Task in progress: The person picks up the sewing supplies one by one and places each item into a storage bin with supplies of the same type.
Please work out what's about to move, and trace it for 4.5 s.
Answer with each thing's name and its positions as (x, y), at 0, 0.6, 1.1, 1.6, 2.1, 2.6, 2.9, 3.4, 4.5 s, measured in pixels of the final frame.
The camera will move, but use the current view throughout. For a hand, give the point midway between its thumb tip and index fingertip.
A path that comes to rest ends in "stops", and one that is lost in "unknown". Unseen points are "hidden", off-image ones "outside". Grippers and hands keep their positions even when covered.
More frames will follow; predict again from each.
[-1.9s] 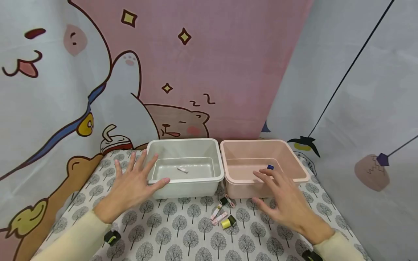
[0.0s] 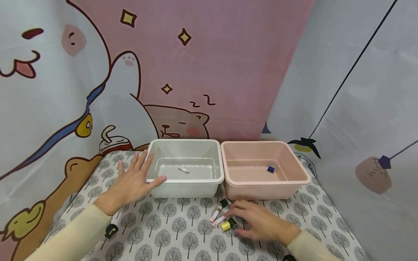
dark green thread spool: (232, 223) (233, 223) (236, 219) (240, 211) (246, 196) (251, 175) (253, 167) (248, 152) (232, 173)
right hand: (234, 225) (237, 225) (240, 221) (244, 213) (251, 199) (257, 178) (259, 168) (254, 153) (245, 145)

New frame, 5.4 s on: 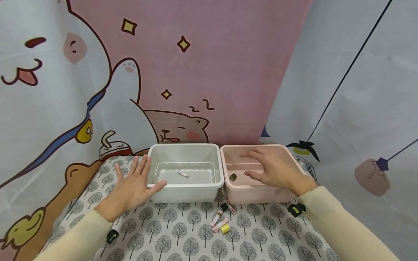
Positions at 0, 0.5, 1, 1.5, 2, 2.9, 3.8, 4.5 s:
right hand: (248, 165) (246, 183) (237, 202) (227, 217) (228, 227) (228, 233) (228, 234) (228, 230)

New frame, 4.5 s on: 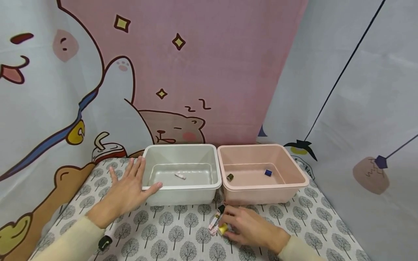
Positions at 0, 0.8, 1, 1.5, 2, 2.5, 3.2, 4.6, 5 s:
yellow thread spool: (223, 228) (225, 215) (225, 210) (229, 190) (240, 165) (242, 152) (233, 154) (233, 172) (233, 172)
right hand: (226, 232) (228, 220) (229, 214) (233, 193) (245, 168) (245, 155) (238, 148) (239, 176) (237, 186)

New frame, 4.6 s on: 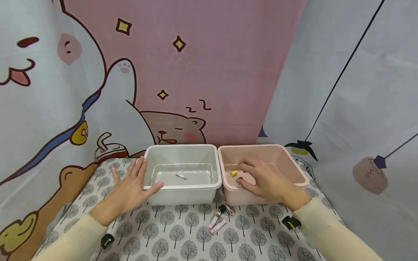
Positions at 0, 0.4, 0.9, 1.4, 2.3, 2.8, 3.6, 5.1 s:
pink patterned clip: (218, 226) (218, 226) (218, 226) (218, 226) (218, 226) (218, 226) (215, 229) (211, 218)
right hand: (239, 176) (237, 186) (236, 200) (229, 216) (223, 232) (222, 233) (222, 232) (218, 221)

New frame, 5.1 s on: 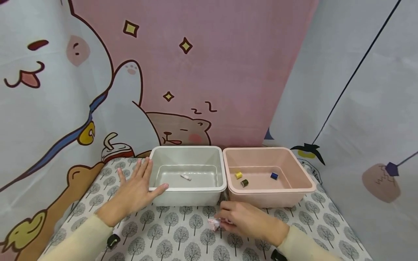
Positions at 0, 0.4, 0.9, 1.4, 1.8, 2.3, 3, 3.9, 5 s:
pink patterned clip: (215, 221) (212, 217) (208, 200) (206, 177) (202, 165) (197, 155) (191, 149) (197, 178) (197, 178)
right hand: (223, 224) (222, 220) (217, 203) (215, 179) (210, 167) (203, 157) (197, 150) (199, 161) (209, 183)

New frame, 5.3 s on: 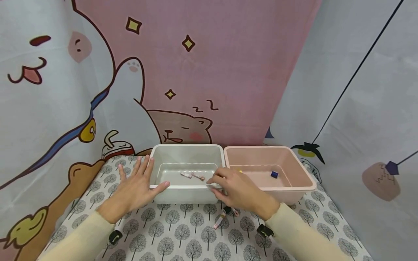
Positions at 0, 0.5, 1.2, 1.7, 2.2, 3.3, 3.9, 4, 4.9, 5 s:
pink and white clip: (219, 220) (219, 220) (219, 220) (219, 220) (218, 221) (214, 217) (212, 212) (212, 212) (210, 207) (209, 205)
right hand: (214, 188) (219, 204) (219, 225) (221, 228) (221, 223) (218, 219) (218, 214) (218, 214) (217, 209) (217, 207)

